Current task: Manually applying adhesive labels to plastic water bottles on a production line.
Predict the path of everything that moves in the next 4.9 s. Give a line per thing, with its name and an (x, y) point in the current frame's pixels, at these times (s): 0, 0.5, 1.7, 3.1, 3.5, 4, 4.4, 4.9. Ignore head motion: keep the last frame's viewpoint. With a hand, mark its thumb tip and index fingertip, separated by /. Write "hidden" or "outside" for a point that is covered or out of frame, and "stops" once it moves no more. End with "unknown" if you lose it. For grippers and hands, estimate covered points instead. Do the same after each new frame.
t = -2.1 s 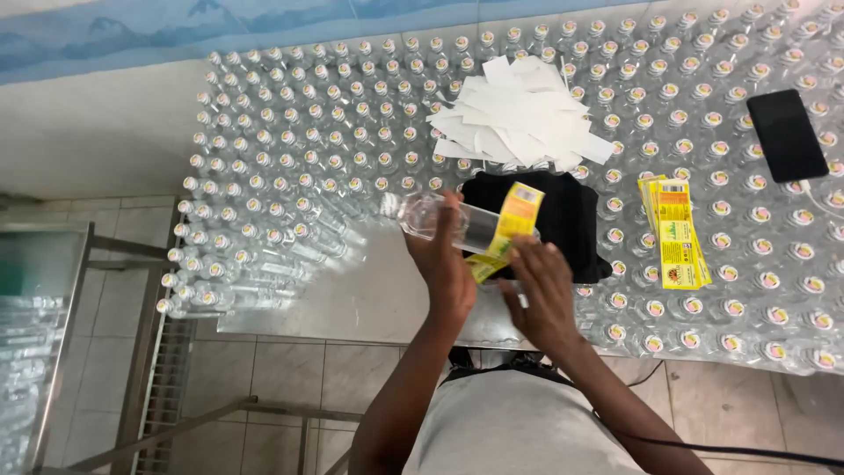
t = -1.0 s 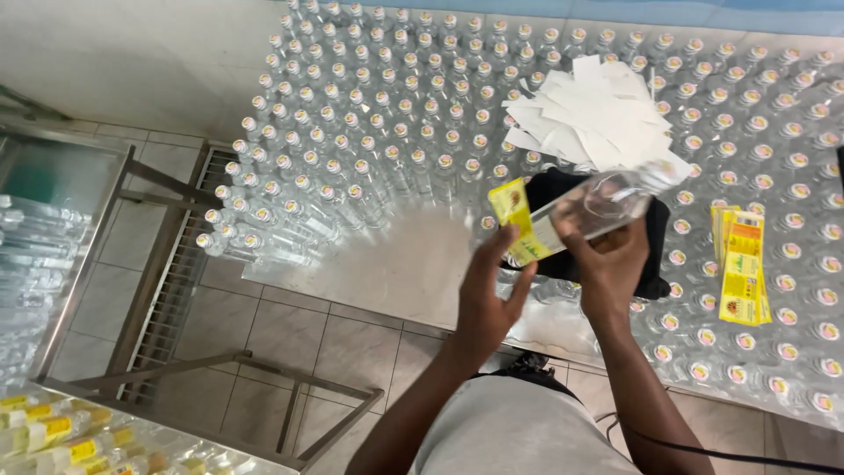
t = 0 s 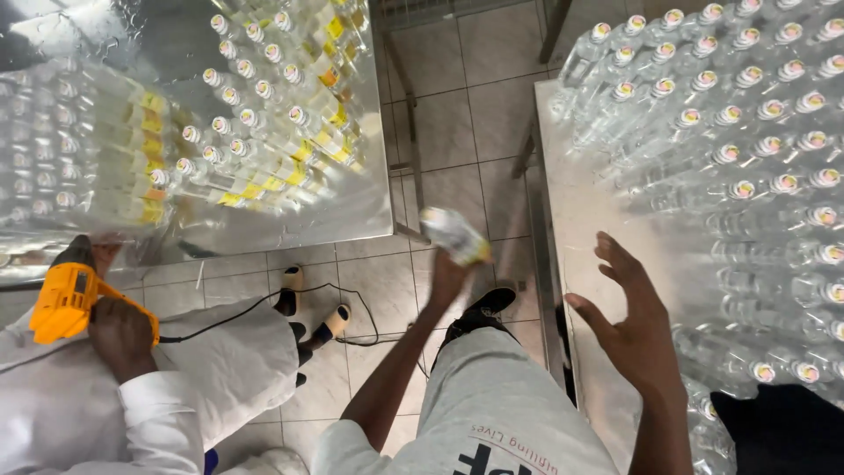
clear plastic bottle: (455, 236) (321, 165) hidden hidden hidden hidden hidden hidden
yellow bottle label: (475, 251) (344, 172) hidden hidden hidden hidden hidden hidden
clear plastic bottle: hidden hidden hidden (709, 246) outside outside outside outside
left hand: (488, 260)/(476, 240) (349, 160)/(306, 178) outside (725, 260)/(739, 227) outside outside outside outside
right hand: (571, 298)/(597, 244) (631, 346)/(652, 311) outside/(741, 428) outside outside outside outside outside

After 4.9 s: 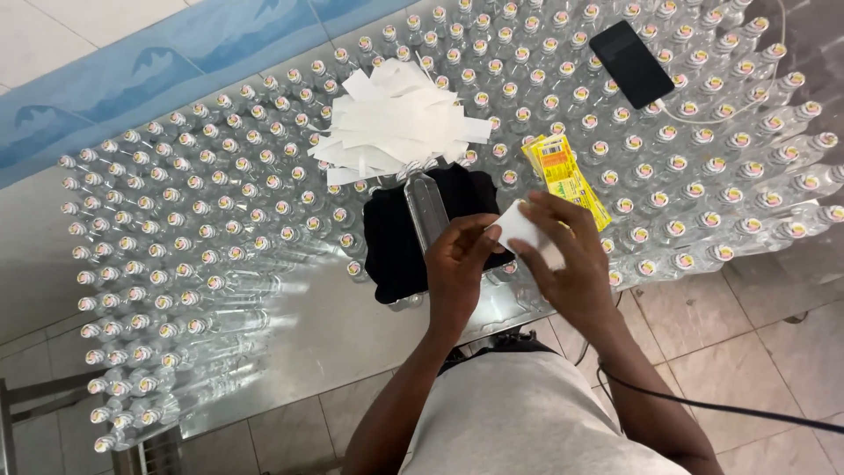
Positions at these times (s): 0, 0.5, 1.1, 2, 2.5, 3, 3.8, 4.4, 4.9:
yellow bottle label: (525, 232) (523, 251) (528, 257) (547, 240) (543, 243) (547, 202) (572, 214) (441, 249) (436, 257)
white label backing strip: hidden hidden (468, 227) (511, 277) (533, 259) (483, 184) hidden hidden hidden
left hand: (498, 231)/(495, 218) (504, 243)/(500, 235) (436, 226)/(431, 211) (471, 252)/(470, 240) (554, 247)/(551, 218) (458, 153)/(465, 154) (535, 256)/(524, 225) (421, 260)/(408, 246) (415, 265)/(405, 262)
right hand: (511, 238)/(522, 202) (505, 251)/(508, 232) (558, 288)/(559, 270) (596, 231)/(587, 232) (550, 245)/(544, 238) (599, 212)/(586, 208) (618, 215)/(608, 208) (471, 278)/(457, 271) (451, 256)/(464, 245)

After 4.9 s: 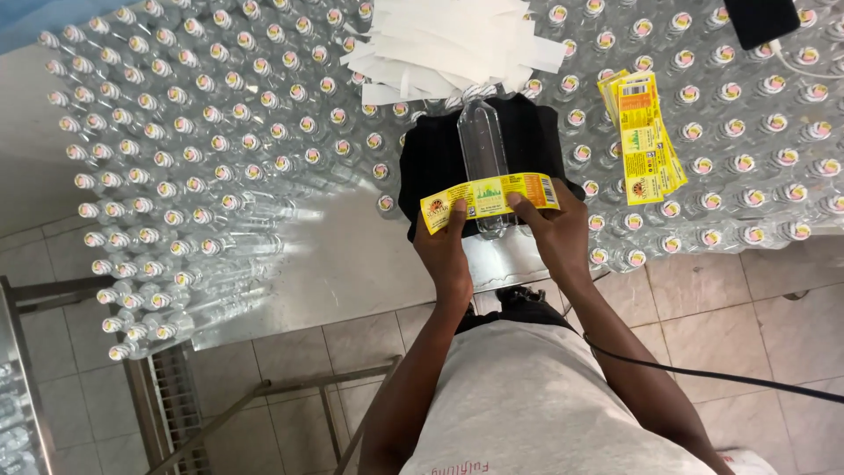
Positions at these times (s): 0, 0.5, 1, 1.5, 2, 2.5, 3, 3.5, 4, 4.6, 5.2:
clear plastic bottle: (484, 158) (484, 158) (484, 158) (492, 148) (436, 181) (436, 207) (455, 207) (578, 158) (478, 241) (354, 358) outside
yellow bottle label: (489, 198) (490, 198) (492, 198) (506, 180) (505, 203) (499, 219) (512, 238) (495, 194) (421, 252) (365, 392) (336, 467)
left hand: (467, 205)/(452, 200) (465, 204)/(452, 204) (469, 206)/(457, 217) (488, 191)/(470, 181) (449, 160)/(413, 133) (457, 189)/(406, 167) (481, 200)/(433, 155) (523, 237)/(491, 200) (457, 274)/(413, 218) (383, 369)/(339, 332) (335, 448)/outside
right hand: (509, 200)/(522, 189) (508, 200)/(521, 185) (508, 198)/(520, 184) (504, 200)/(542, 169) (493, 248)/(538, 147) (489, 250)/(496, 177) (541, 222)/(510, 215) (544, 182)/(570, 160) (433, 287)/(458, 210) (357, 397)/(311, 366) (332, 453)/(279, 410)

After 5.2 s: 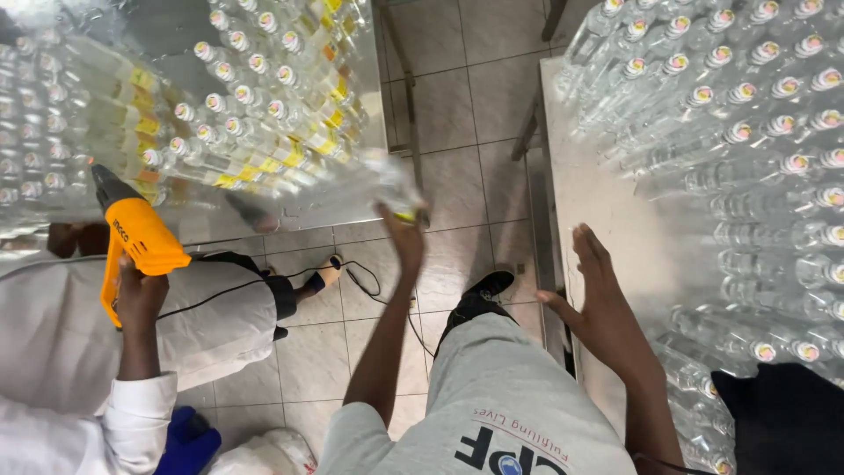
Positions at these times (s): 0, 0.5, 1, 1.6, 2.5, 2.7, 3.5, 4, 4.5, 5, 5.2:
clear plastic bottle: hidden hidden hidden (585, 126) outside outside outside stops
left hand: (427, 213)/(378, 200) (290, 174)/(265, 185) (545, 150)/(502, 111) (590, 153)/(575, 122) outside outside outside outside outside outside outside
right hand: (537, 295)/(578, 233) (640, 345)/(673, 312) (692, 401)/(717, 383) outside outside outside outside outside outside outside outside

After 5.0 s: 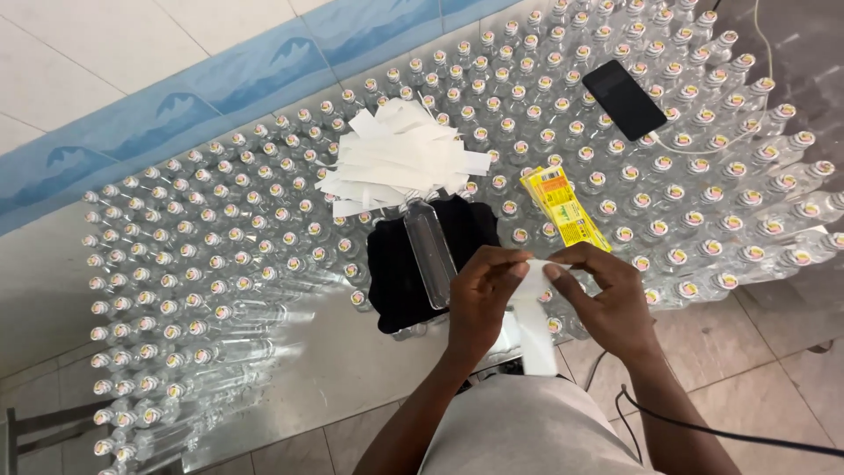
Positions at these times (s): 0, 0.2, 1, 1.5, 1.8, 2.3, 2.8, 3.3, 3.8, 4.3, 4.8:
yellow bottle label: (534, 277) (566, 253) (552, 225) (632, 204) (534, 236) (421, 257) (426, 276) (445, 279) (448, 279) (447, 280) (442, 272)
white label backing strip: (534, 332) (536, 301) (504, 213) (359, 155) hidden hidden hidden hidden hidden hidden hidden
left hand: (523, 264)/(521, 254) (491, 266)/(494, 252) (469, 187)/(494, 188) (350, 146)/(328, 145) (518, 276)/(500, 252) (407, 283)/(394, 264) (406, 289)/(403, 282) (423, 290)/(412, 286) (429, 291)/(417, 286) stops
right hand: (550, 269)/(548, 260) (605, 243)/(601, 240) (590, 236)/(584, 226) (650, 227)/(646, 215) (566, 246)/(563, 234) (462, 305)/(450, 293) (467, 274)/(459, 271) (455, 279)/(468, 270) (458, 281)/(468, 268) (459, 283)/(469, 266) (445, 281)/(467, 256)

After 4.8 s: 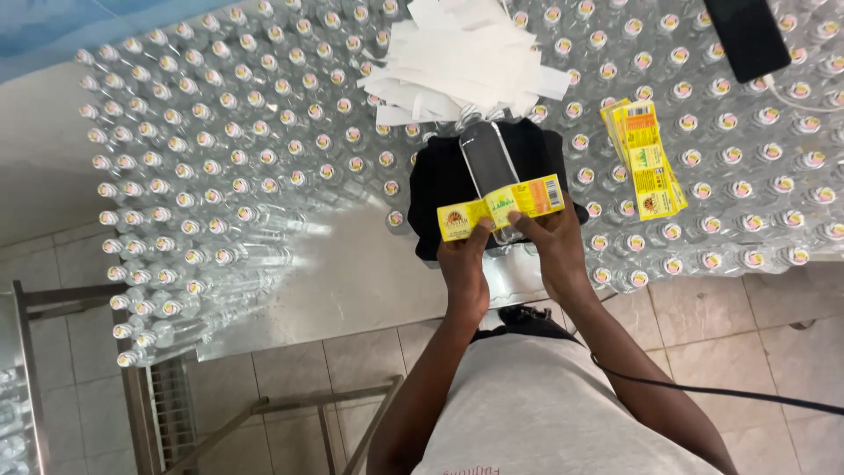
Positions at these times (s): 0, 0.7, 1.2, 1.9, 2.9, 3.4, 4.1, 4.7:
clear plastic bottle: (492, 174) (407, 238) (415, 258) (467, 200) outside outside hidden hidden
yellow bottle label: (501, 206) (466, 225) (475, 268) (401, 234) outside outside hidden hidden
left hand: (490, 219)/(467, 211) (398, 212)/(369, 207) (412, 238)/(377, 217) (436, 281)/(398, 256) (331, 470)/outside outside (293, 407)/(286, 351) (222, 314)/(172, 347)
right hand: (512, 218)/(536, 193) (448, 282)/(460, 235) (474, 273)/(459, 236) (435, 238)/(463, 193) (333, 430)/(296, 395) (371, 362)/(344, 333) (346, 425)/(302, 370) (347, 336)/(320, 349)

